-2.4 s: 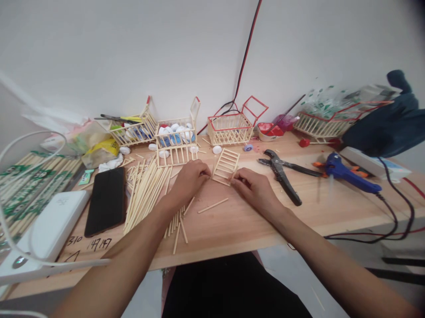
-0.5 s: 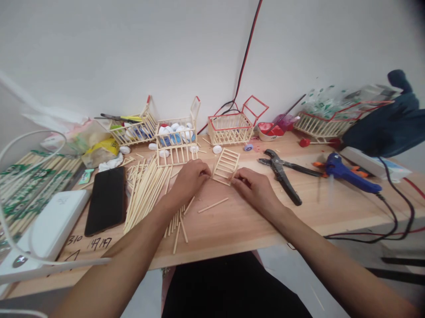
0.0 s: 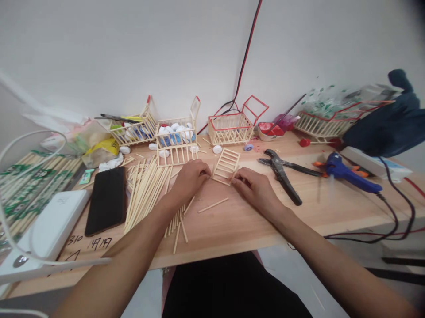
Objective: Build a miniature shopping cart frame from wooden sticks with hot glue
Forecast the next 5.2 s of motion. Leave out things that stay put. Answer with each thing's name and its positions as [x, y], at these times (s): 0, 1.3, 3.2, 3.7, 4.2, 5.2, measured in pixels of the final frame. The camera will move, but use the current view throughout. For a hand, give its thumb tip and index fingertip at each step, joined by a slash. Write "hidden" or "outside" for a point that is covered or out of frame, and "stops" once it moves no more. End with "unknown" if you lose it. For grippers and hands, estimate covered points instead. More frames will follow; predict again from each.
left hand: [206, 175]/[209, 178] [206, 175]/[209, 178] [200, 170]/[204, 171] [198, 168]/[201, 170] [190, 157]/[193, 155] [206, 176]/[212, 171]
right hand: [234, 180]/[233, 185] [233, 180]/[229, 177] unknown

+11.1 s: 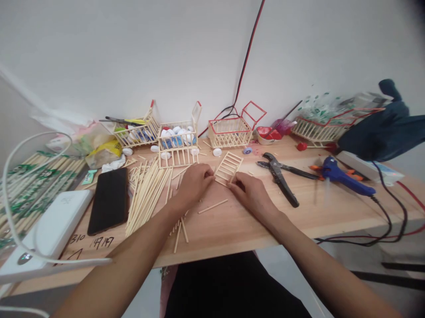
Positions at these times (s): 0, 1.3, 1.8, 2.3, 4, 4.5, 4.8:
left hand: [212, 177]/[212, 179] [211, 177]/[213, 174] [201, 170]/[207, 167] [192, 166]/[198, 158] [170, 152]/[174, 149] [158, 152]/[162, 147] [155, 154]/[156, 149]
right hand: [229, 184]/[235, 190] [229, 184]/[233, 189] [228, 184]/[231, 189] [235, 183]/[228, 174] unknown

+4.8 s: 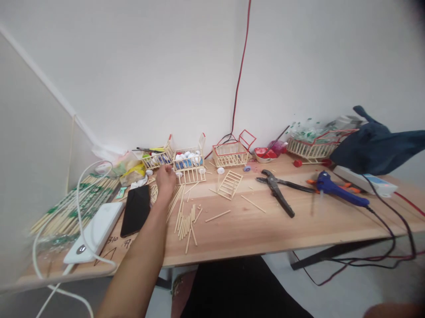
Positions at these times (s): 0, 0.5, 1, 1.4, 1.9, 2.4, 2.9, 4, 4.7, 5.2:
ladder-shaped wooden stick panel: [191, 176] [191, 176] [189, 177] [187, 177] [198, 153] [237, 158] [239, 161] [242, 158] [179, 167] [187, 181]
left hand: [171, 173]/[172, 169] [170, 174]/[168, 172] [174, 177]/[172, 173] [176, 171]/[175, 173] [182, 160]/[179, 159] [222, 168]/[216, 171] [212, 173]/[212, 170] [211, 170]/[211, 166] [170, 171]/[170, 173] [175, 182]/[174, 185]

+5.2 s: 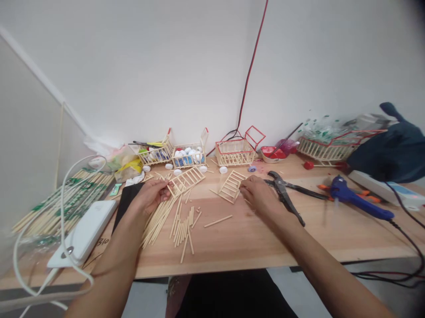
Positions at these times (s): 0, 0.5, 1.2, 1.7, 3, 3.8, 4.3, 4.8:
ladder-shaped wooden stick panel: [232, 187] [231, 189] [231, 192] [230, 185] [232, 180] [236, 171] stops
short wooden stick: [218, 221] [218, 221] [218, 221] [218, 221] [229, 215] [219, 223] stops
right hand: [242, 187]/[241, 192] [241, 193]/[241, 195] [242, 198]/[240, 198] [241, 189]/[240, 191] [240, 185]/[240, 187] [247, 178]/[247, 180] stops

